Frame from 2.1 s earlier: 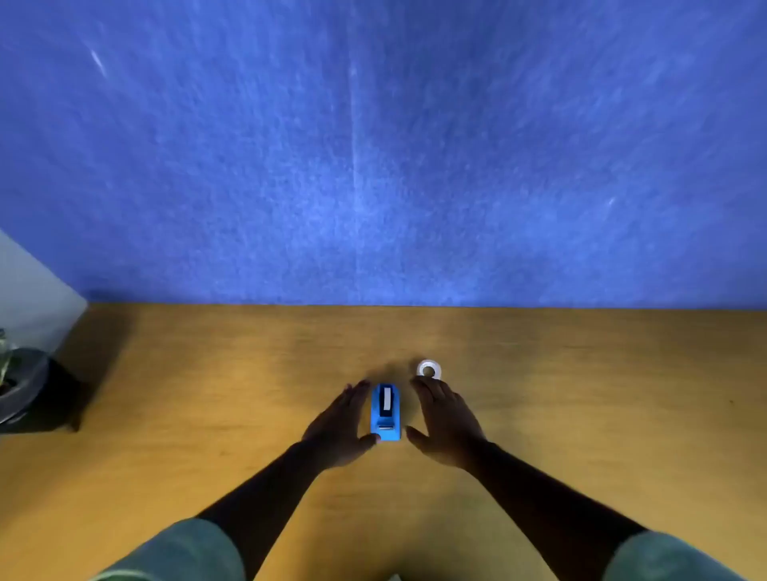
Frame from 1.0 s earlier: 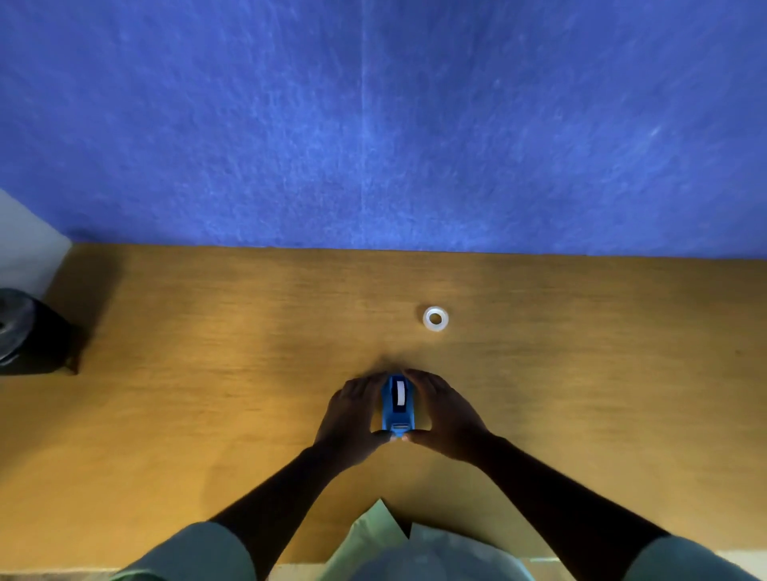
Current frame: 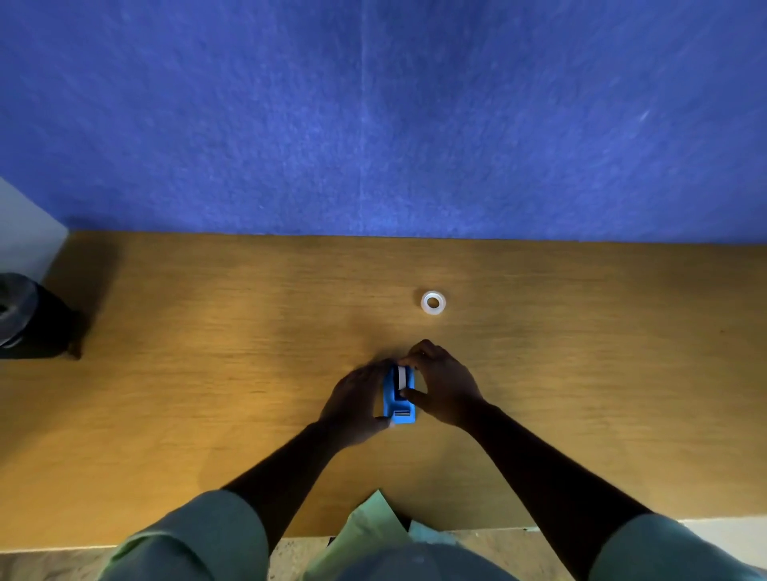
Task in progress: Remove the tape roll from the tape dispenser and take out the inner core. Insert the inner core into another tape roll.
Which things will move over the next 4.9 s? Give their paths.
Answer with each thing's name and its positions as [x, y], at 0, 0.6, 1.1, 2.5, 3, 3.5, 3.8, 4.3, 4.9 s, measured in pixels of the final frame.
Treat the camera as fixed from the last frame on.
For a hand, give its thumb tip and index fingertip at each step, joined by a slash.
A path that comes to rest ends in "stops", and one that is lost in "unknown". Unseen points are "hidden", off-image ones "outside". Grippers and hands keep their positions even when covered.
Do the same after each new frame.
thin white tape roll: [403, 379] [428, 361] [467, 364] [489, 376] [485, 406] stops
black inner core: hidden [425, 361] [466, 364] [489, 341] stops
left hand: [395, 423]/[391, 360] [410, 357]/[416, 340] [466, 367]/[463, 356] [489, 380]/[483, 371] [476, 407]/[474, 404] [475, 388]/[473, 394] [456, 347]/[459, 347] [437, 319]/[439, 277] [444, 318]/[441, 291]
right hand: [401, 394]/[400, 361] [429, 381]/[431, 350] [473, 370]/[477, 361] [495, 383]/[499, 375] [500, 409]/[497, 403] [507, 393]/[501, 392] [498, 360]/[494, 348] [484, 349]/[479, 325] [481, 342]/[485, 329]

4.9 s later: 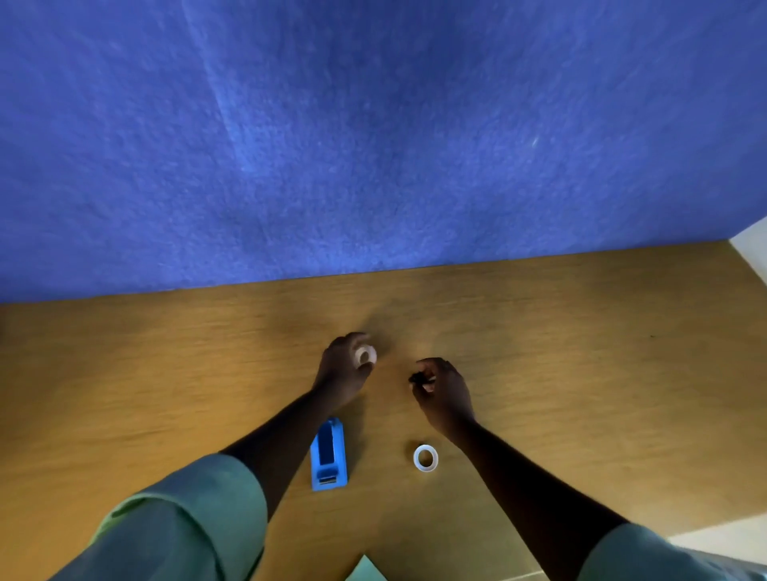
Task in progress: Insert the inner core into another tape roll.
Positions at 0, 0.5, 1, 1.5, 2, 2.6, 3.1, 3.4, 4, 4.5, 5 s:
black inner core: [418, 379] [380, 385] [379, 398] [382, 397] [384, 393] [379, 398] [382, 405] [381, 408] [371, 410] [339, 410] [325, 419]
thick white tape roll: [366, 356] [366, 384] [368, 399] [373, 400] [377, 393] [379, 393] [383, 399] [383, 403] [373, 406] [342, 410] [328, 418]
left hand: [370, 363]/[367, 334] [370, 395]/[369, 363] [372, 413]/[374, 379] [379, 416]/[379, 377] [383, 408]/[381, 371] [392, 401]/[370, 379] [400, 408]/[374, 388] [399, 414]/[374, 392] [386, 417]/[365, 390] [353, 431]/[329, 362] [338, 438]/[314, 370]
right hand: [413, 384]/[417, 368] [377, 398]/[384, 377] [379, 410]/[382, 389] [381, 412]/[380, 390] [384, 406]/[386, 386] [368, 414]/[374, 384] [372, 410]/[379, 385] [373, 414]/[378, 389] [365, 418]/[374, 391] [353, 430]/[341, 376] [331, 429]/[323, 400]

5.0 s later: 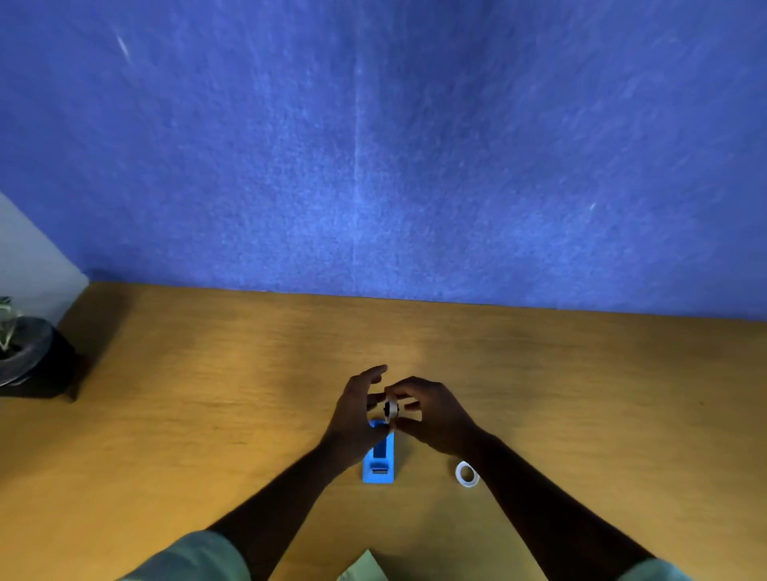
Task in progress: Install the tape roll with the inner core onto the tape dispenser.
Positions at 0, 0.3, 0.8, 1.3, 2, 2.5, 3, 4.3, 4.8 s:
black inner core: [388, 410] [389, 424] [381, 434] [380, 433] [380, 435] hidden hidden hidden hidden
thick white tape roll: [392, 409] [390, 423] [382, 433] [381, 432] [382, 435] stops
left hand: [399, 427]/[385, 365] [377, 452]/[372, 402] [370, 451]/[373, 415] [369, 449]/[371, 415] [379, 453]/[380, 413] stops
right hand: [392, 420]/[387, 394] [390, 436]/[387, 400] [378, 449]/[377, 405] [379, 447]/[378, 404] [382, 449]/[382, 411] [383, 448]/[378, 424] [381, 423]/[379, 421] [382, 446]/[382, 427] [383, 424]/[384, 424]

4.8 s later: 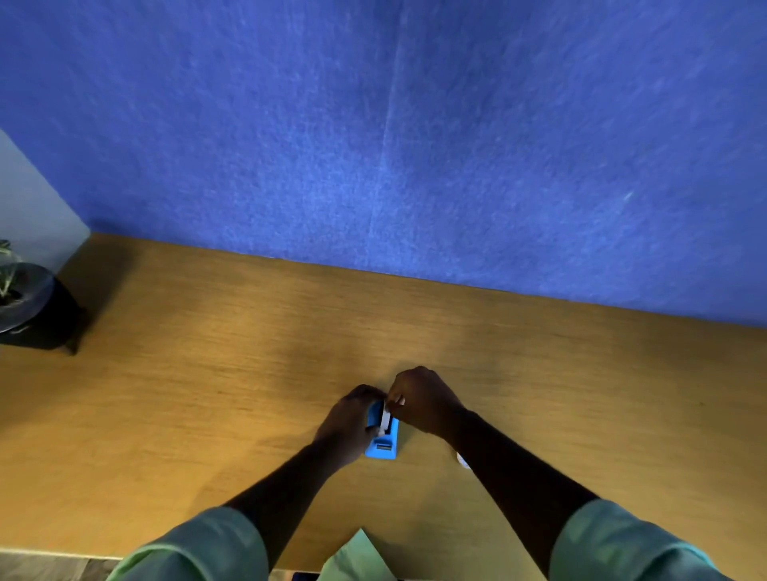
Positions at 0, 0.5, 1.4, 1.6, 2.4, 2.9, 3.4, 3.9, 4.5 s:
blue tape dispenser: [383, 430] [383, 430] [382, 430] [383, 429] [380, 428] [386, 442] [386, 442] [387, 442] [394, 444]
thick white tape roll: [386, 417] [385, 416] [387, 413] [387, 412] [386, 416] [396, 440] [397, 438] stops
left hand: [382, 428]/[387, 395] [380, 431]/[384, 394] [384, 431]/[388, 400] [385, 432]/[387, 399] [377, 435]/[368, 394] [375, 449]/[372, 407] [377, 449]/[375, 413] [385, 437]/[386, 424] [391, 441]/[391, 430]
right hand: [390, 402]/[390, 402] [389, 392]/[393, 398] [390, 417]/[389, 413] [388, 419]/[387, 413] [400, 429]/[378, 396] [389, 464]/[401, 427] [389, 441]/[408, 419] [408, 440]/[419, 439] [395, 430]/[415, 445]

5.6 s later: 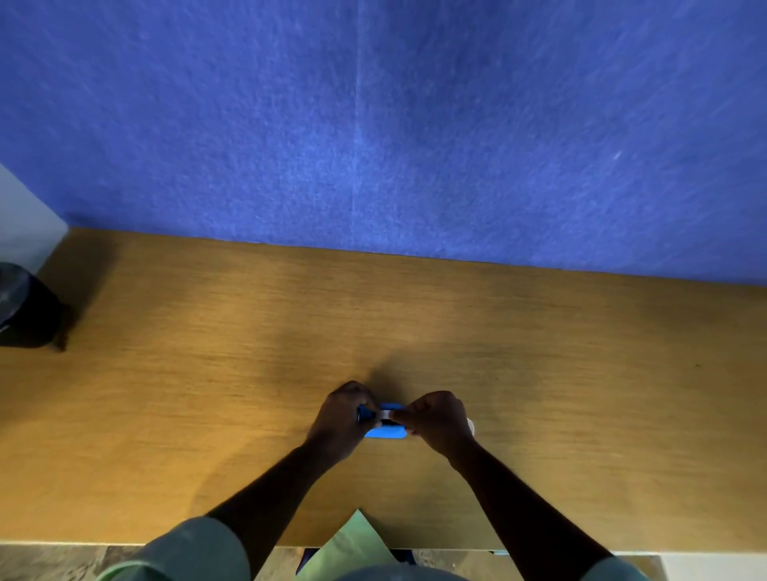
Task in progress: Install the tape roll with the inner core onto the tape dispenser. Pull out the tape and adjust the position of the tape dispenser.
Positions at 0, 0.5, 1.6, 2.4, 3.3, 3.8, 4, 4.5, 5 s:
blue tape dispenser: [385, 420] [385, 420] [383, 420] [384, 421] [383, 421] [384, 422] [383, 422] [383, 422] [386, 404]
thick white tape roll: [392, 414] [392, 415] [394, 415] [394, 416] [395, 416] [393, 416] [391, 416] [391, 416] [392, 391]
left hand: [382, 424]/[383, 414] [380, 424]/[380, 408] [390, 414]/[373, 415] [392, 417]/[373, 420] [392, 413]/[374, 414] [385, 411]/[371, 411] [379, 407]/[364, 415] [368, 401]/[391, 399] [376, 393]/[391, 385]
right hand: [389, 413]/[405, 425] [404, 420]/[410, 421] [404, 420]/[410, 421] [397, 416]/[407, 424] [418, 415]/[418, 421] [419, 420]/[419, 423] [435, 430]/[426, 433] [406, 446]/[396, 442] [401, 426]/[389, 410]

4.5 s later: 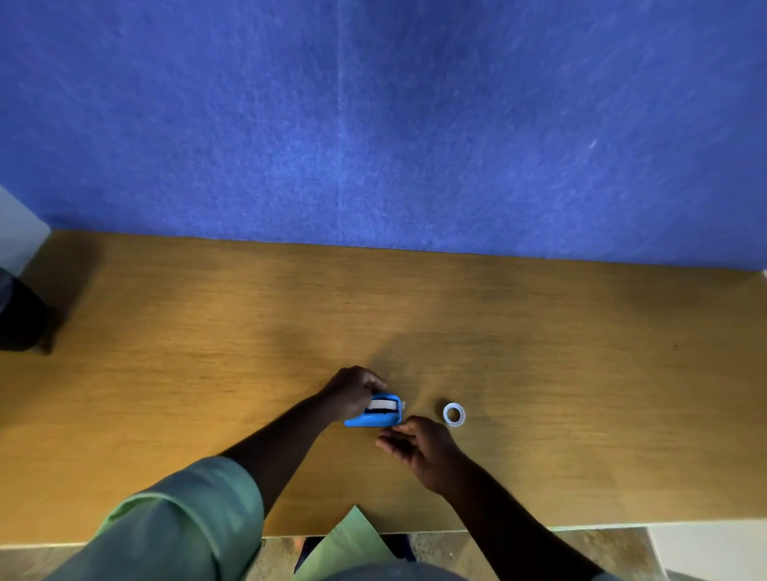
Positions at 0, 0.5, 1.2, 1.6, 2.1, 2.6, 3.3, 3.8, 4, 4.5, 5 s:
blue tape dispenser: [375, 411] [378, 393] [374, 387] stops
thick white tape roll: [382, 405] [383, 380] [375, 374] stops
left hand: [360, 391]/[382, 389] [367, 383]/[381, 374] [368, 379]/[373, 374] [380, 377]/[361, 367] [379, 383]/[372, 354] [376, 389]/[374, 357] [362, 383]/[369, 352] [365, 381]/[367, 352] [366, 382]/[368, 352] [366, 383]/[367, 350] [382, 404]/[366, 351]
right hand: [398, 432]/[388, 430] [393, 413]/[380, 398] [391, 384]/[372, 377] [392, 379]/[384, 381] [388, 363]/[375, 383] [372, 364]/[370, 379] [370, 389]/[367, 396] [370, 405]/[368, 410] [370, 409]/[371, 414] [371, 417]/[369, 422] [373, 415]/[372, 427]

